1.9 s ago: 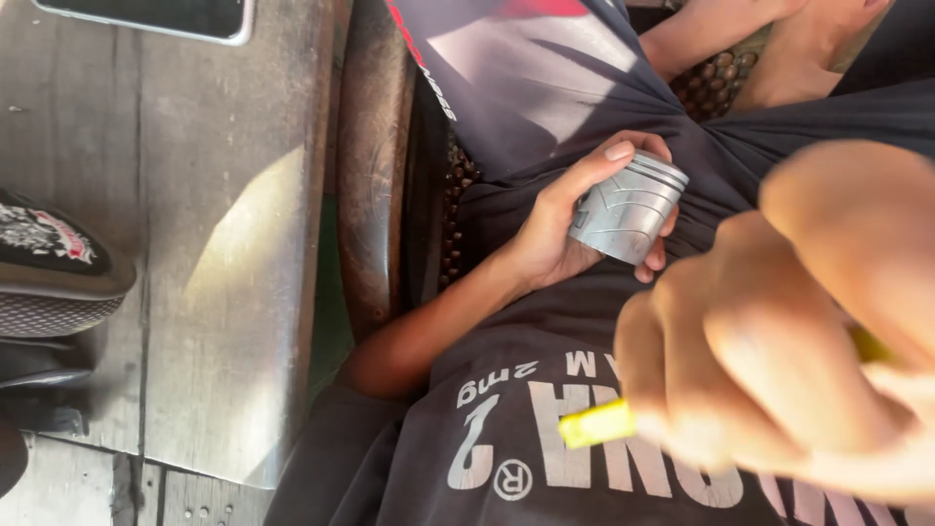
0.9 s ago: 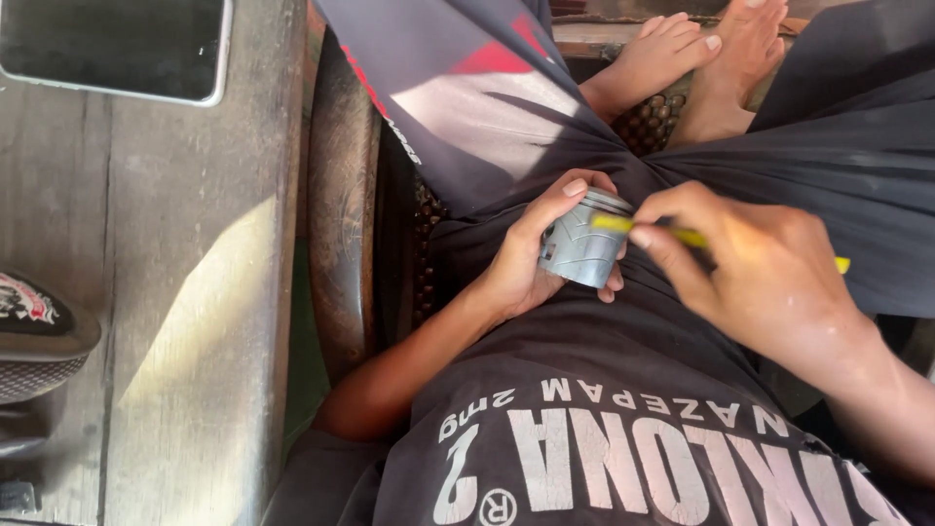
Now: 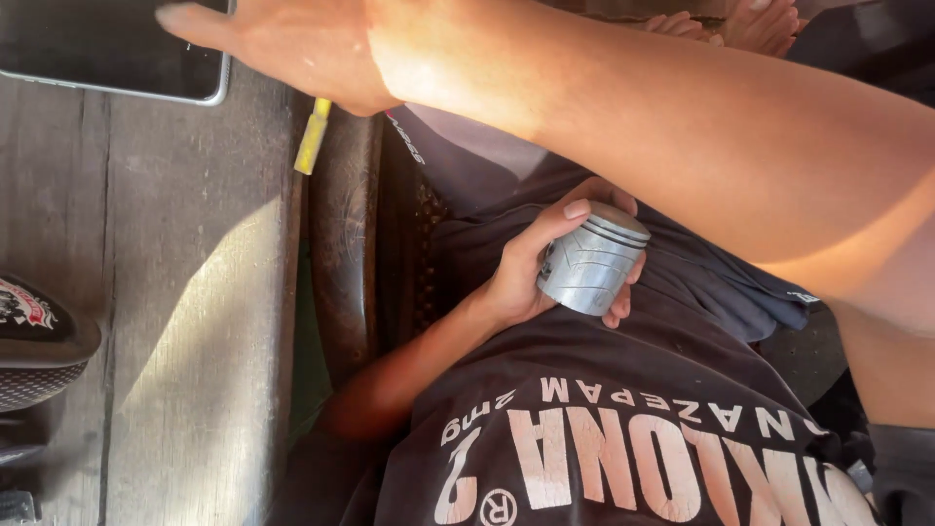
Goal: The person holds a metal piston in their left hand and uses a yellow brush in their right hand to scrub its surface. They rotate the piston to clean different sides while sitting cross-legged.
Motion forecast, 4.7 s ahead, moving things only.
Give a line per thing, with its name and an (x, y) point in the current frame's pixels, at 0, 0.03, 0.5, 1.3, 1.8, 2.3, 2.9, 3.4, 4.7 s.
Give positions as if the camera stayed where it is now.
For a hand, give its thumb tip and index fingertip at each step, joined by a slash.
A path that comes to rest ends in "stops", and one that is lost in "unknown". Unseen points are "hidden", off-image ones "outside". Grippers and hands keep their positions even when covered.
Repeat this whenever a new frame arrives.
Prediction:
silver metal piston: (593, 260) (593, 259) (581, 237) (591, 252) stops
yellow brush: (323, 105) (324, 102) (450, 165) (688, 283) (719, 270) (717, 270) (720, 271) (716, 278) (695, 309)
left hand: (588, 205)/(628, 218) (587, 203)/(627, 216) (559, 180)/(618, 203) (598, 200)/(614, 210) (604, 203)/(621, 215) (595, 197)/(621, 207) stops
right hand: (347, 53)/(188, 12) (351, 58)/(214, 26) unknown

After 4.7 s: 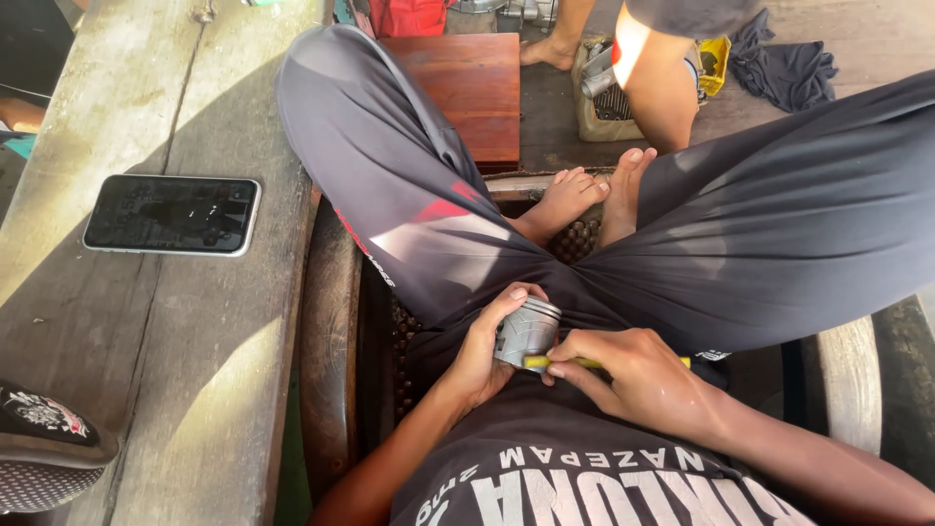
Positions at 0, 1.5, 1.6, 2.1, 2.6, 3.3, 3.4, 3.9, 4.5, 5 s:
yellow brush: (602, 362) (617, 339) (604, 363) (607, 358) (616, 350) (611, 355) (623, 335) (619, 343) (616, 339) (603, 367)
right hand: (554, 365)/(555, 361) (564, 350)/(568, 343) (557, 368)/(558, 363) (562, 361)/(565, 349) (565, 353)/(565, 343) (561, 361)/(561, 355) (571, 347)/(574, 334) (568, 354)/(571, 342) (566, 351)/(570, 340) (556, 374)/(558, 363)

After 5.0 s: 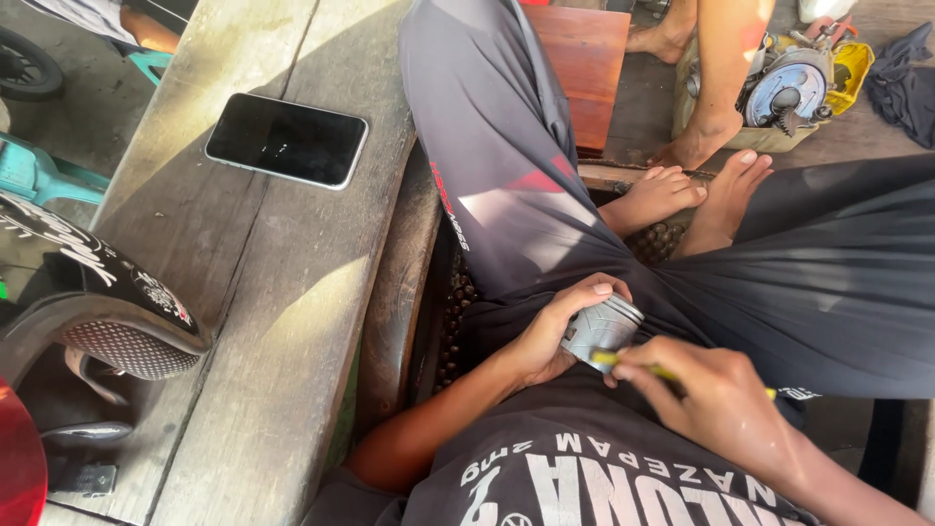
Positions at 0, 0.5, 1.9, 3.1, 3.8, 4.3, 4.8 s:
yellow brush: (679, 374) (685, 368) (680, 372) (704, 351) (689, 371) (689, 371) (708, 349)
right hand: (626, 370)/(630, 360) (634, 357)/(641, 350) (631, 360)/(639, 351) (646, 350)/(649, 338) (639, 360)/(643, 349) (637, 360)/(641, 346) (649, 344)/(654, 331)

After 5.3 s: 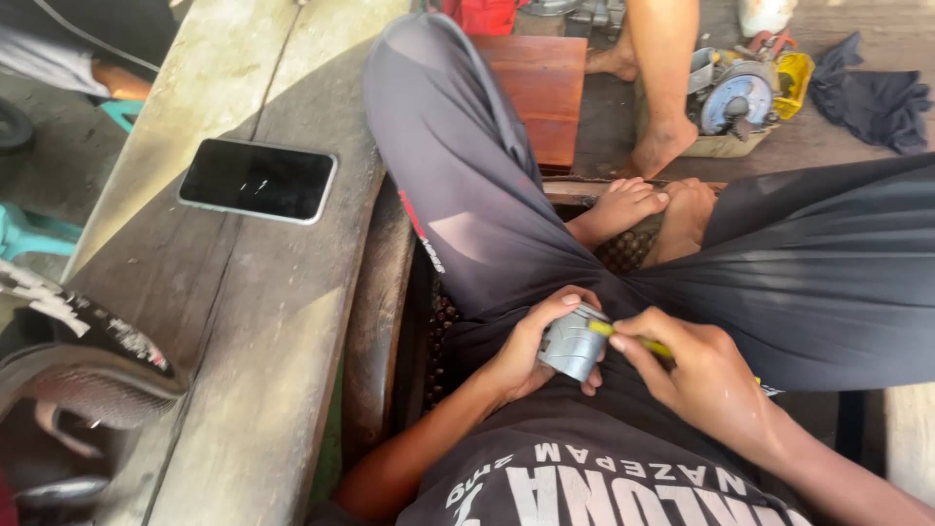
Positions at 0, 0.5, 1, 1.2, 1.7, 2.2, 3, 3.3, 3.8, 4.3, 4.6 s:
yellow brush: (672, 352) (667, 366) (651, 372) (669, 353) (672, 348) (663, 367) (659, 374) (662, 372) (651, 379) (663, 364) (663, 369)
right hand: (613, 355)/(619, 345) (604, 355)/(611, 354) (605, 365)/(601, 361) (619, 352)/(625, 341) (618, 355)/(619, 342) (610, 368)/(611, 357) (609, 374)/(613, 364) (609, 372)/(611, 362) (605, 376)/(608, 365) (614, 362)/(616, 354) (613, 363)/(615, 352)

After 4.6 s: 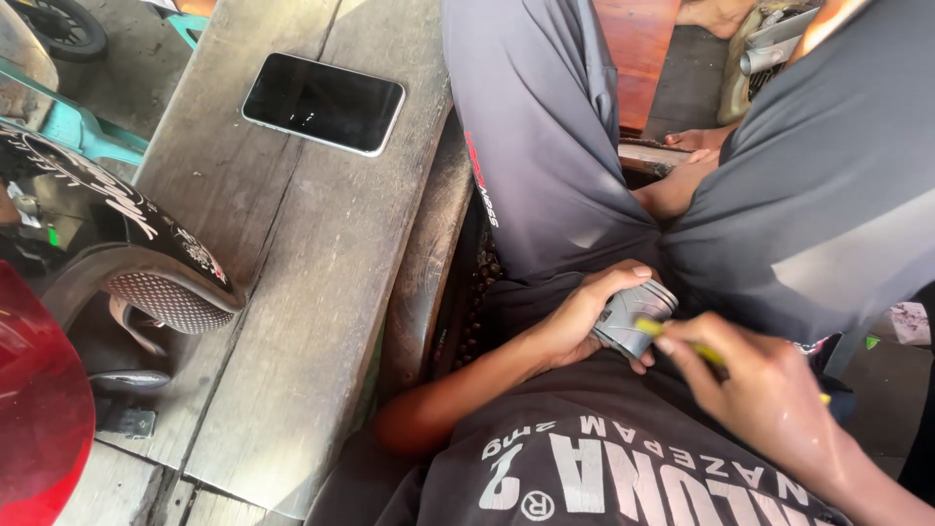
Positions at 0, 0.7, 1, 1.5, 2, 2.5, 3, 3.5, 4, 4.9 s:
yellow brush: (726, 361) (713, 368) (723, 356) (712, 368) (718, 361) (736, 342) (721, 364) (713, 372) (725, 357) (713, 369)
right hand: (669, 346)/(674, 335) (653, 364)/(658, 352) (664, 350)/(668, 336) (663, 354)/(670, 338) (668, 354)/(671, 336) (676, 337)/(680, 326) (662, 354)/(666, 341) (658, 357)/(663, 342) (675, 343)/(681, 328) (661, 360)/(668, 344)

